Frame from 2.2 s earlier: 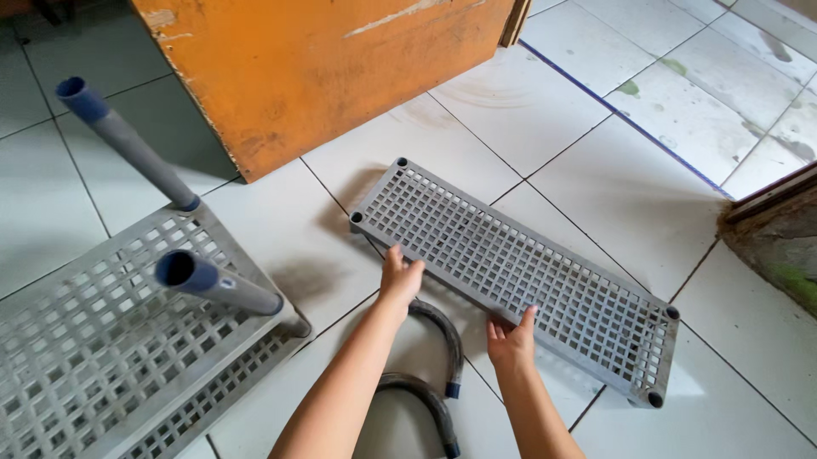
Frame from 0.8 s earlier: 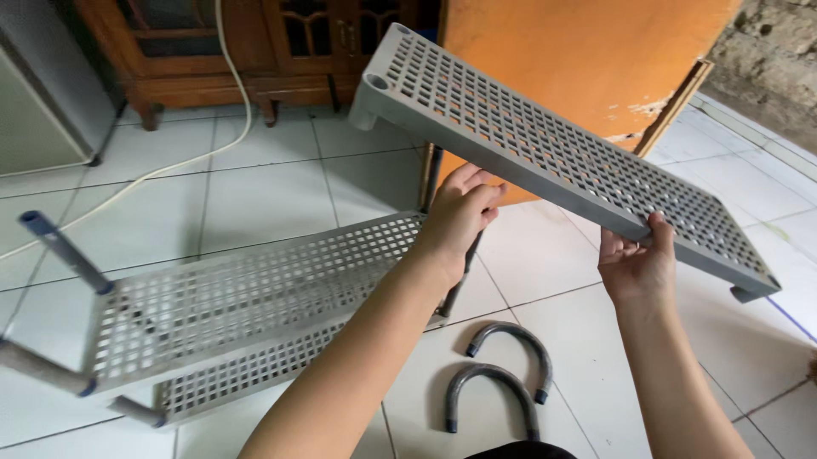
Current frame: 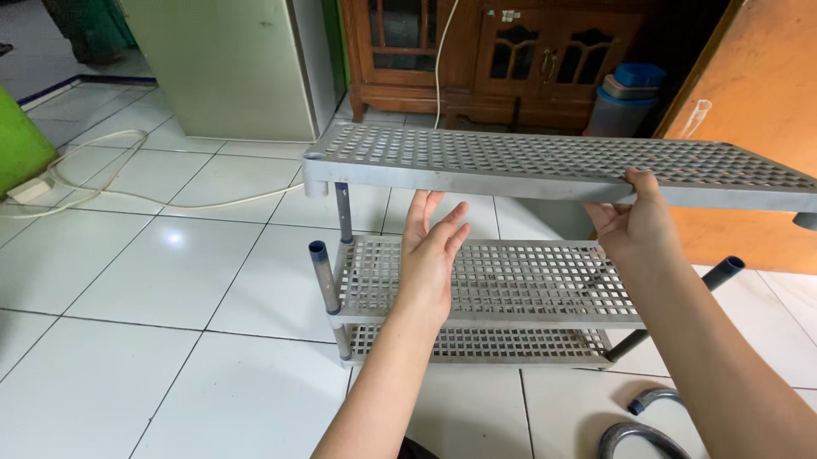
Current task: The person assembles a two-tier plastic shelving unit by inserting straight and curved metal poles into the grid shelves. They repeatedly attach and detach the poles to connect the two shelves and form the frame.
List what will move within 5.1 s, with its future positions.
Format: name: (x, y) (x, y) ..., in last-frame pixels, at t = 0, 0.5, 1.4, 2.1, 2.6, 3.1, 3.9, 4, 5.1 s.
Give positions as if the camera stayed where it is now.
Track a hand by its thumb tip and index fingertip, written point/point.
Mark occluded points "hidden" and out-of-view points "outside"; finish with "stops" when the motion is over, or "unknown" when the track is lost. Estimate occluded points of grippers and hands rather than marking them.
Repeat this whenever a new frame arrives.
gray plastic grid shelf: (549, 163) (541, 167) (539, 183) (532, 201) (450, 204) (422, 203) (424, 206) (429, 209) (422, 241)
left hand: (455, 213)/(427, 184) (446, 228)/(424, 194) (347, 250)/(283, 235) (339, 254)/(323, 237) (351, 275)/(315, 254) (602, 231)/(589, 227) (594, 243)/(589, 241) (592, 247)/(586, 245) (565, 279)/(571, 270)
right hand: (634, 170)/(618, 178) (622, 171)/(608, 181) (616, 197)/(606, 206) (598, 222)/(586, 227) (680, 271)/(713, 271) (678, 275)/(709, 243) (695, 284)/(693, 254) (718, 267)/(708, 237) (656, 205)/(644, 196)

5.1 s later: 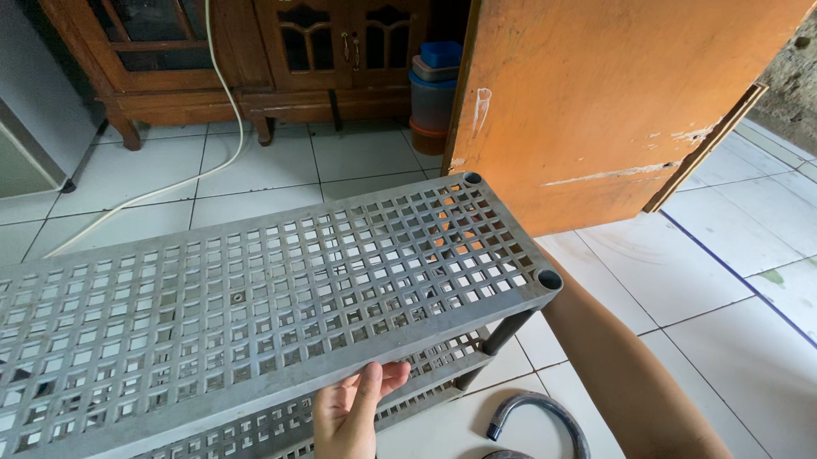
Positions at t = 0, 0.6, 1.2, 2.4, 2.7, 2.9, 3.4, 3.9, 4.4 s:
gray plastic grid shelf: (236, 303) (250, 305) (201, 319) stops
curved gray U-shaped pole: (543, 402) (543, 402) (537, 400) (583, 326) (462, 291) (256, 231) outside outside outside
left hand: (373, 368)/(379, 351) (394, 373)/(397, 354) (518, 421)/(503, 392) (510, 422)/(523, 377) (324, 447)/(327, 386) outside outside outside outside
right hand: (480, 217)/(469, 206) (498, 240)/(489, 227) (567, 405)/(566, 391) (604, 408)/(616, 373) (528, 392)/(538, 332) (399, 329)/(408, 261) outside outside outside

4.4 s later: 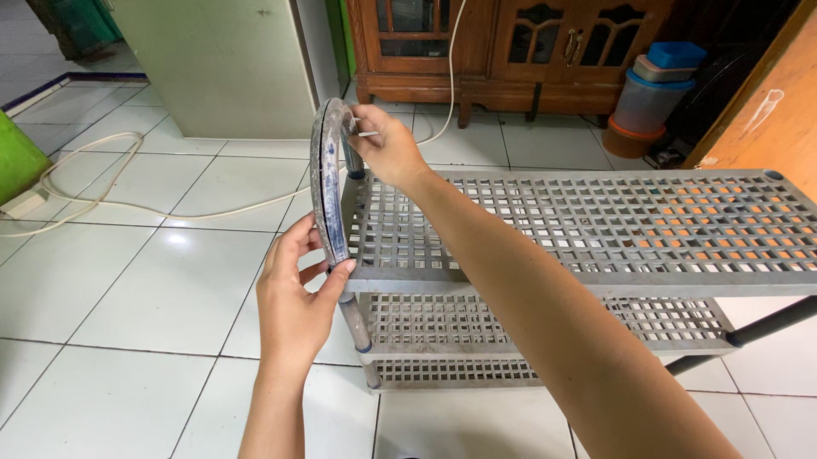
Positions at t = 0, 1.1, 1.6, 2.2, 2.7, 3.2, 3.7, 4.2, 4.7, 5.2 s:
curved gray U-shaped pole: (331, 117) (364, 141) (364, 141) hidden hidden hidden hidden hidden hidden hidden
left hand: (351, 263)/(319, 212) (371, 271)/(315, 224) (657, 339)/(636, 337) outside/(690, 448) outside outside (763, 167)/(769, 137) (762, 175)/(768, 145) (753, 162)/(729, 178) (763, 194)/(767, 171)
right hand: (351, 139)/(344, 111) (422, 194)/(423, 146) (734, 305)/(715, 283) outside outside outside outside outside outside outside

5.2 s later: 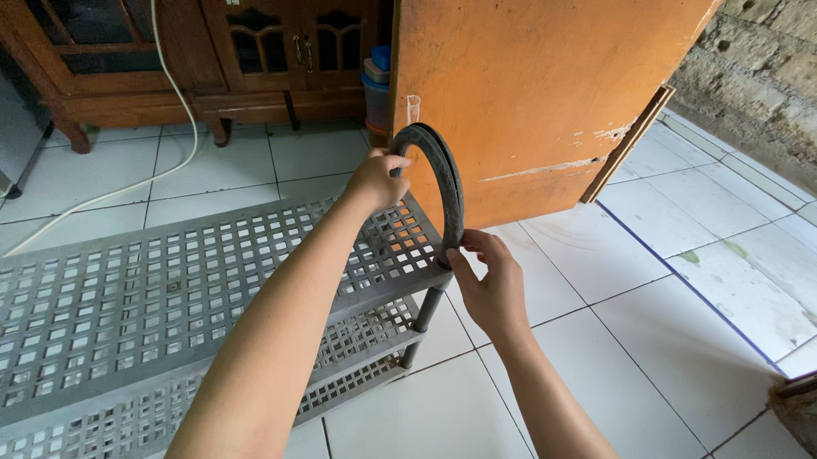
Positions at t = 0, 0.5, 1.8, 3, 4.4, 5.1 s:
curved gray U-shaped pole: (425, 135) (424, 139) (534, 135) (503, 389) outside outside
left hand: (398, 182)/(404, 161) (387, 184)/(407, 164) (459, 168)/(456, 149) (457, 429)/(450, 404) outside outside
right hand: (452, 252)/(459, 237) (453, 253)/(461, 237) (539, 260)/(550, 241) outside outside outside

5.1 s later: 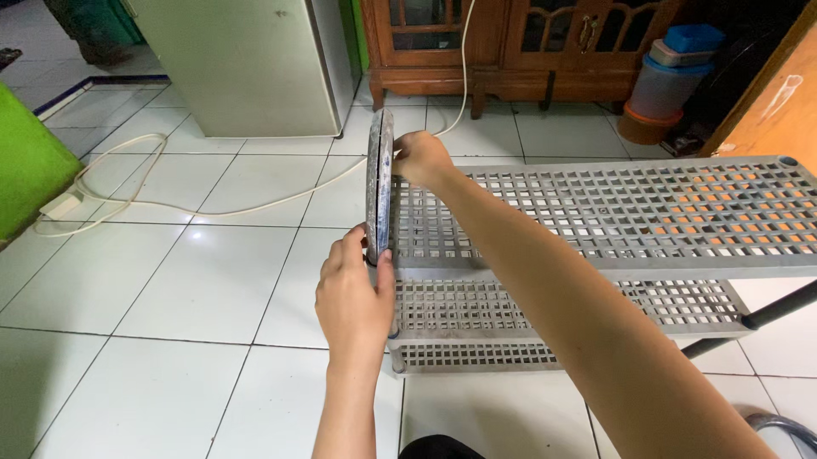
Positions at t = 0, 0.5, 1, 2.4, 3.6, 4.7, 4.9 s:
gray plastic grid shelf: (606, 217) (606, 217) (606, 217) (606, 217) (606, 217) (520, 233) (526, 232)
curved gray U-shaped pole: (382, 130) (404, 78) (784, 167) outside (758, 454) stops
left hand: (383, 254)/(363, 231) (399, 255)/(379, 225) (609, 279)/(600, 238) outside (782, 325)/(762, 280) (748, 177)/(690, 177) (738, 179)/(693, 179)
right hand: (390, 169)/(393, 151) (419, 127)/(430, 113) (814, 241)/outside outside outside (691, 215)/(687, 207) (689, 216)/(690, 212)

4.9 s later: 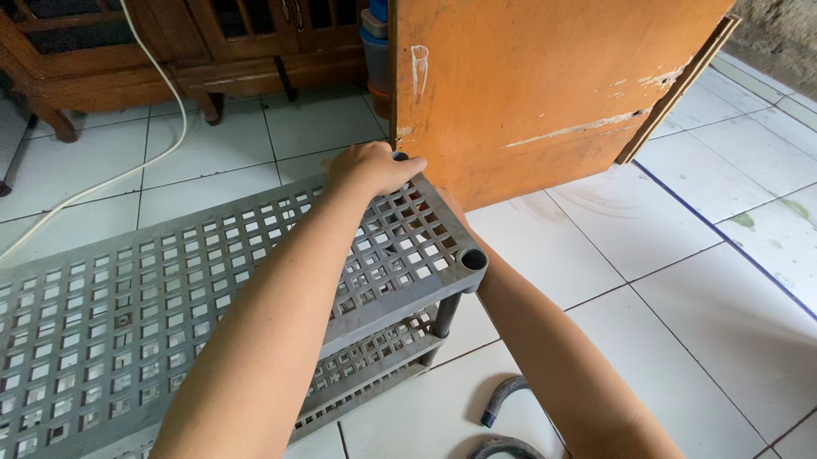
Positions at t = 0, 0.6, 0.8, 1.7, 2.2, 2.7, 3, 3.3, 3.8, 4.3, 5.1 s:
gray plastic grid shelf: (140, 319) (105, 298) (109, 324) (117, 355) (117, 355) (117, 355) (135, 339) (153, 331) (120, 340) (104, 355) (257, 280)
left hand: (419, 168)/(390, 171) (415, 118)/(382, 129) (423, 146)/(392, 146) (431, 154)/(388, 131) (246, 175)/(205, 137) outside outside outside outside outside outside
right hand: (407, 211)/(410, 204) (411, 220)/(409, 212) (413, 221)/(409, 210) (464, 195)/(465, 199) (273, 200)/(295, 148) outside outside outside outside outside (98, 234)/(153, 202)

